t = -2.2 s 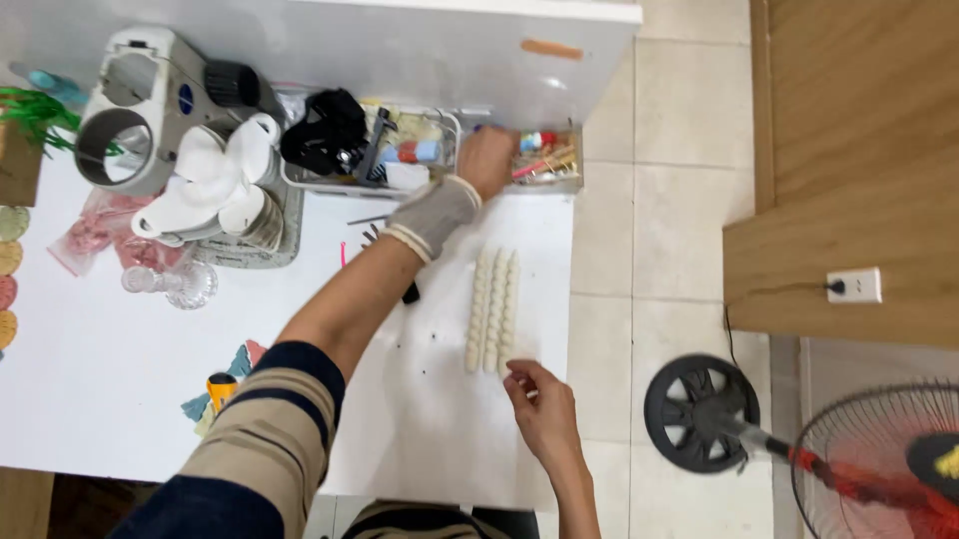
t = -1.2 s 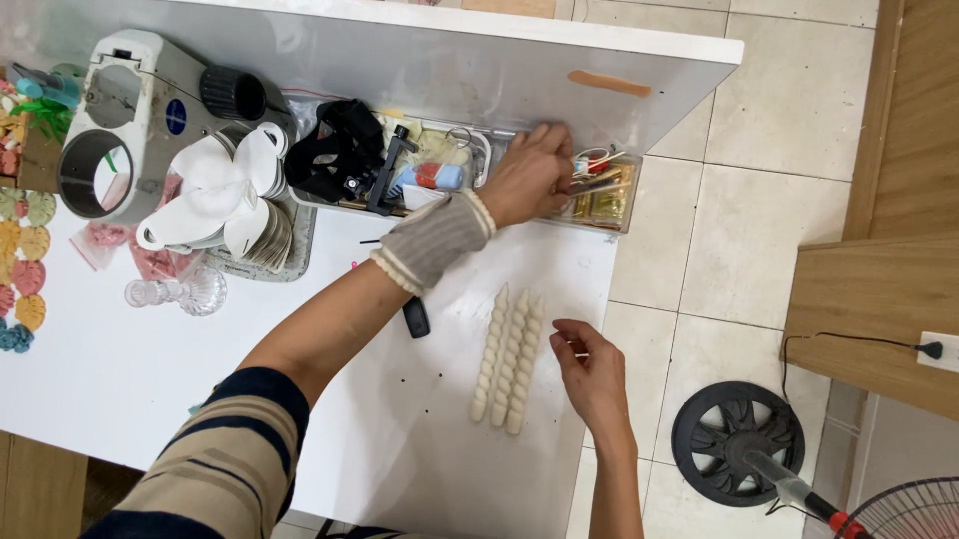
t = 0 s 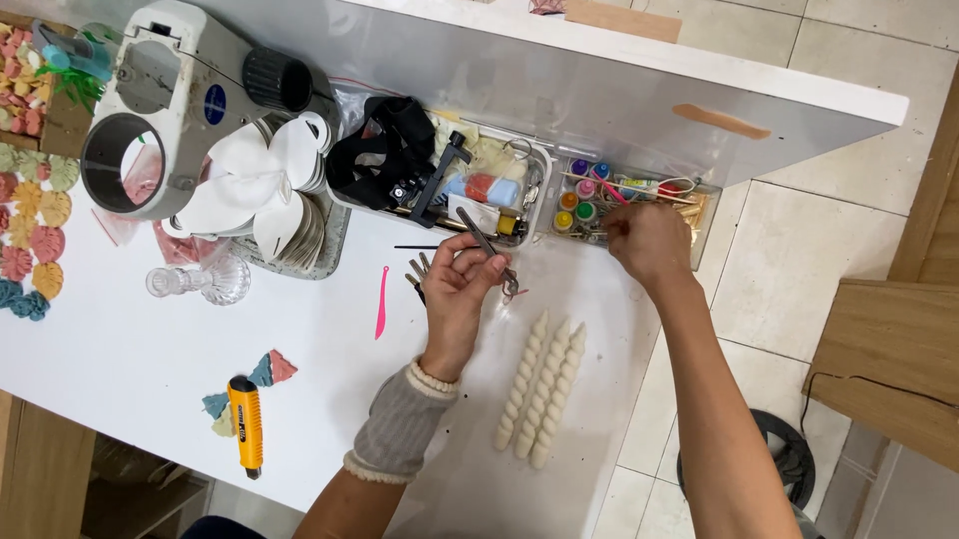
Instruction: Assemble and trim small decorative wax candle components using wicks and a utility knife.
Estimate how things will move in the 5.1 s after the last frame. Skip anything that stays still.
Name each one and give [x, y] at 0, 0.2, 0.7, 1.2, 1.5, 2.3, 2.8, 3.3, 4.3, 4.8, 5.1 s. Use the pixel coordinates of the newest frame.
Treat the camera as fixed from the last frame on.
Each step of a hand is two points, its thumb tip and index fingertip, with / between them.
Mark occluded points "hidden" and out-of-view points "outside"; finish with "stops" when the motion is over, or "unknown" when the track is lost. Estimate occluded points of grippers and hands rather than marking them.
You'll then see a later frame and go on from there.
metal tweezers: [481, 240] [486, 247] [506, 243] [573, 181] [564, 180] [513, 246] [504, 273] [489, 270] [469, 271] [408, 265] [341, 313]
pale green wick with metal tab: hidden hidden hidden hidden hidden hidden hidden hidden [490, 249] [418, 236] [348, 289]
red wick string: [514, 292] [511, 290] [508, 280] [538, 266] [556, 258] [550, 265] [516, 276] [516, 276] [516, 276] [531, 289] hidden
left hand: [496, 259]/[483, 237] [500, 263]/[490, 247] [517, 252]/[511, 236] [579, 186]/[591, 181] [566, 187]/[579, 187] [530, 245]/[547, 253] [523, 288]/[536, 283] [500, 265]/[510, 268] [489, 276]/[496, 260] [427, 267]/[434, 255] [359, 308]/[372, 294]
right hand: [618, 234]/[606, 221] [597, 236]/[602, 228] [662, 223]/[661, 217] [665, 228]/[663, 222] [645, 232]/[647, 224] [635, 231]/[641, 230] [534, 298]/[534, 291] [531, 271]/[551, 266] [642, 227]/[646, 215] [572, 284]/[577, 278] [666, 245]/[674, 222]

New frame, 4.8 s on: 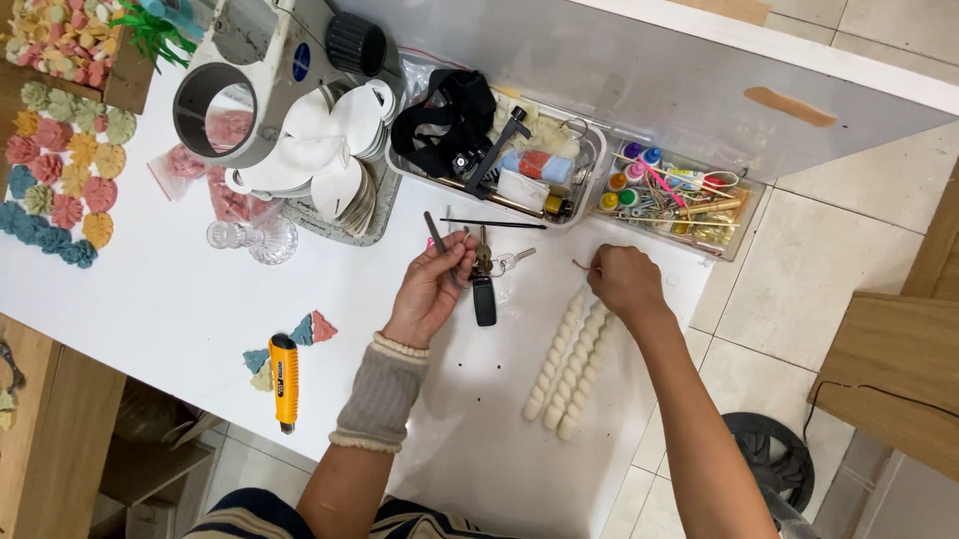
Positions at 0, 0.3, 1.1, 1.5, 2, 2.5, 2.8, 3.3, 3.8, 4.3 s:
yellow utility knife: [285, 382] [285, 382] [285, 382] [285, 382] [300, 421] [408, 458] [422, 506] [401, 497] [401, 496] [379, 490]
metal tweezers: [439, 244] [377, 281] outside outside [155, 527] [363, 396] [358, 380] [312, 370] stops
pale green wick with metal tab: [450, 217] [378, 265] [293, 509] outside outside [362, 435] [366, 448] [377, 434] [373, 422] [365, 433]
left hand: [456, 249]/[462, 237] [387, 285]/[399, 272] outside outside outside [352, 435]/[353, 427] [334, 416]/[337, 387] [357, 460]/[352, 444] [355, 459]/[349, 437] [329, 506]/[363, 492]
right hand: [595, 276]/[599, 271] [702, 236]/[712, 213] outside outside [273, 475]/[249, 457] [374, 508]/[381, 476] outside/[393, 509] outside/[374, 502] outside/[373, 502] outside/[340, 515]

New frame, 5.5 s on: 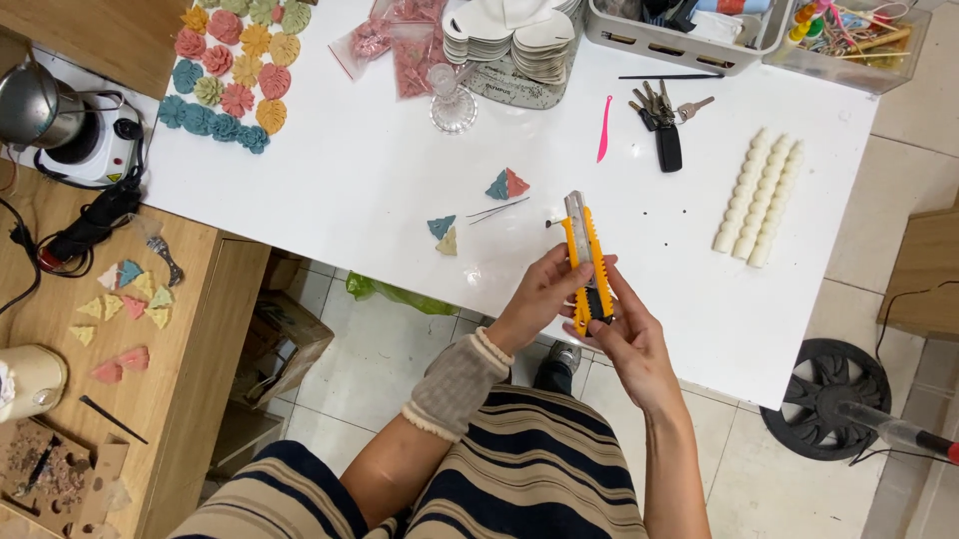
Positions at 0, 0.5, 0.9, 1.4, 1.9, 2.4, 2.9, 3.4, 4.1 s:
yellow utility knife: [586, 265] [582, 274] [475, 299] [368, 418] [392, 390] [571, 320] [679, 334] [700, 220] [822, 73]
left hand: [586, 265]/[597, 254] [598, 302]/[605, 279] [498, 307]/[502, 295] [393, 401]/[397, 385] [418, 377]/[423, 365] [574, 341]/[580, 318] [663, 274]/[660, 252] [759, 41]/[781, 13] outside
right hand: [594, 331]/[606, 262] [603, 316]/[605, 275] [506, 328]/[512, 300] [406, 400]/[397, 379] [426, 389]/[419, 364] [556, 358]/[576, 307] [647, 355]/[668, 335] [684, 251]/[682, 244] [762, 137]/[757, 112]

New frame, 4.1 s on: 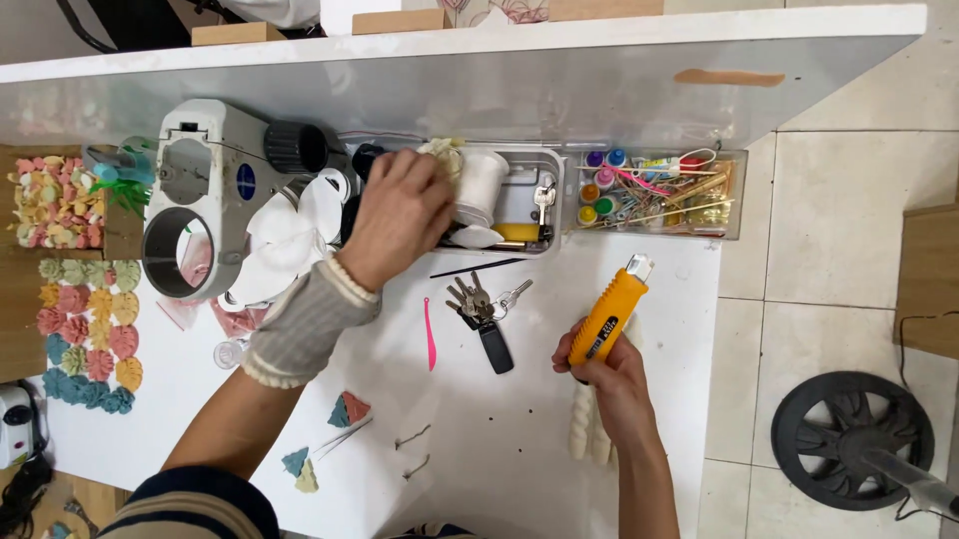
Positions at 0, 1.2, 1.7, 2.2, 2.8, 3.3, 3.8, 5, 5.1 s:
yellow utility knife: [608, 316] [560, 295] [437, 372] [413, 429] [406, 457] [362, 521] outside [436, 490] [438, 487]
pale green wick with metal tab: [417, 467] [417, 467] hidden hidden hidden hidden hidden [419, 450] [420, 447]
black strap with plastic mount: [364, 187] [413, 207] [413, 207] [413, 207] [413, 207] [413, 207] [413, 207] hidden hidden
cream rubber gloves: [444, 156] [481, 180] [481, 180] [481, 180] [481, 180] [481, 180] [481, 180] hidden hidden
left hand: [449, 216]/[443, 199] [449, 247]/[447, 217] [424, 323]/[478, 324] [406, 373]/[477, 380] [395, 410]/[475, 419] [355, 470]/[429, 475] outside [413, 458]/[407, 461] [415, 458]/[409, 461]
right hand: [579, 372]/[572, 334] [537, 355]/[537, 314] [433, 454]/[452, 391] [421, 503]/[407, 472] [415, 505]/[416, 499] outside outside [457, 521]/[442, 483] [458, 520]/[445, 480]

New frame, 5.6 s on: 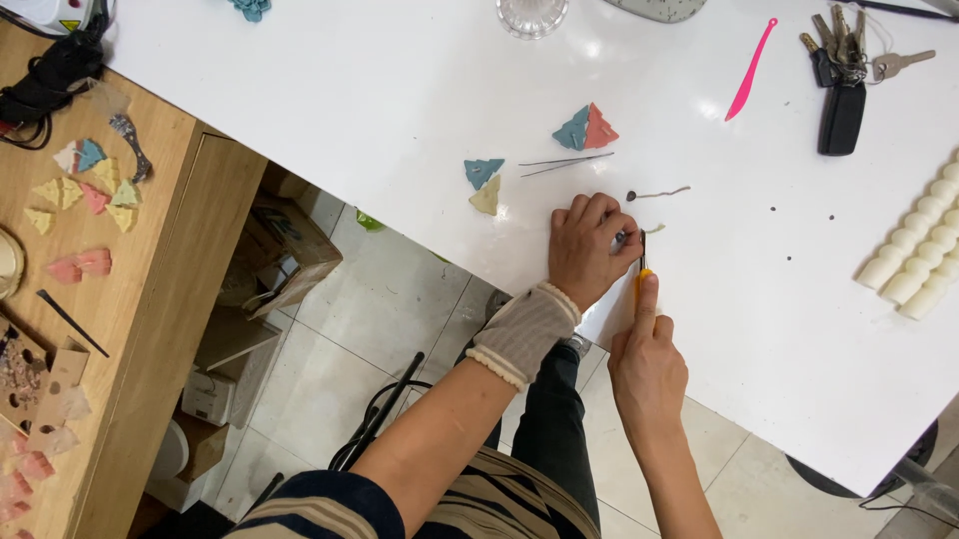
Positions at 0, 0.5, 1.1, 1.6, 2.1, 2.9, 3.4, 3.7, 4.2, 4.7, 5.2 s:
yellow utility knife: [643, 284] [647, 289] [650, 286] [657, 290] [668, 292] [743, 271] [766, 257] [766, 257] [766, 257] [766, 257] [755, 284]
pale green wick with metal tab: [640, 234] [641, 234] [640, 231] [639, 232] [622, 221] [646, 245] [649, 272] [651, 271] [643, 272] [567, 216] [554, 168]
left hand: [636, 241]/[629, 239] [634, 239]/[629, 236] [635, 238]/[630, 236] [638, 236]/[633, 232] [638, 229]/[631, 229] [648, 246]/[641, 249] [652, 277]/[654, 273] [656, 274]/[654, 269] [648, 273]/[643, 272] [591, 231]/[590, 222] [614, 253]/[621, 225]
right hand: [629, 337]/[656, 277] [635, 337]/[668, 283] [630, 329]/[665, 276] [627, 334]/[662, 281] [630, 326]/[670, 274] [682, 290]/[738, 259] [653, 286]/[664, 274] [659, 280]/[667, 272] [657, 278]/[663, 274] [749, 266]/[760, 276] [716, 294]/[694, 263]

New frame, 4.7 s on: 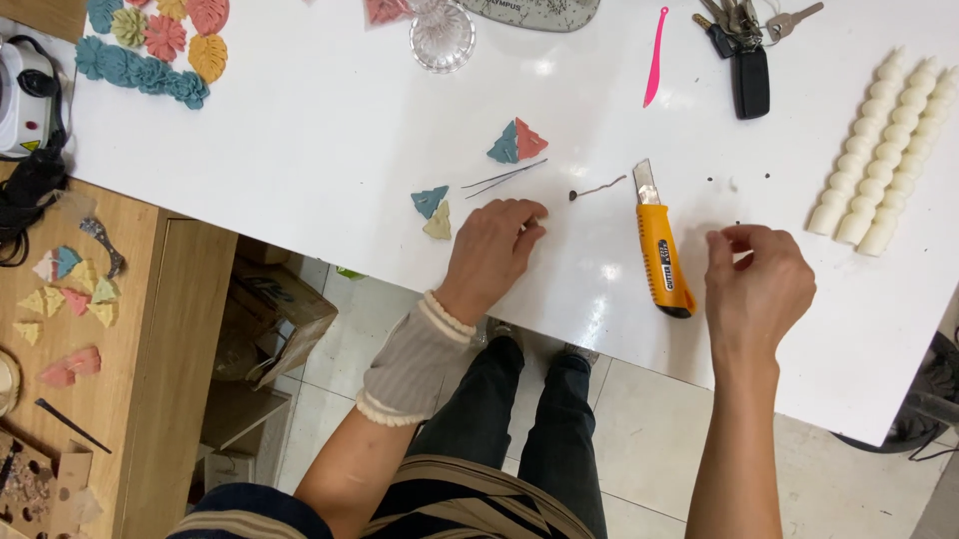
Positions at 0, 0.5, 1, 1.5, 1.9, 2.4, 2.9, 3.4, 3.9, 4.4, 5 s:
yellow utility knife: [659, 244] [653, 253] [620, 242] [594, 229] [590, 229] [584, 225] [586, 234] [593, 235] [590, 223] stops
pale green wick with metal tab: [527, 223] [507, 180] stops
left hand: [544, 233]/[542, 225] [568, 250]/[569, 222] [594, 201]/[590, 174] [582, 198]/[581, 189] [586, 194]/[580, 189] stops
right hand: [704, 239]/[717, 247] [674, 272]/[651, 246] [621, 280]/[646, 257] [606, 280]/[621, 231] [608, 281]/[625, 229] [592, 279]/[617, 232] [590, 282]/[620, 237] [595, 282]/[624, 241] [592, 273]/[618, 229] [595, 280]/[623, 235] [587, 280]/[619, 232]

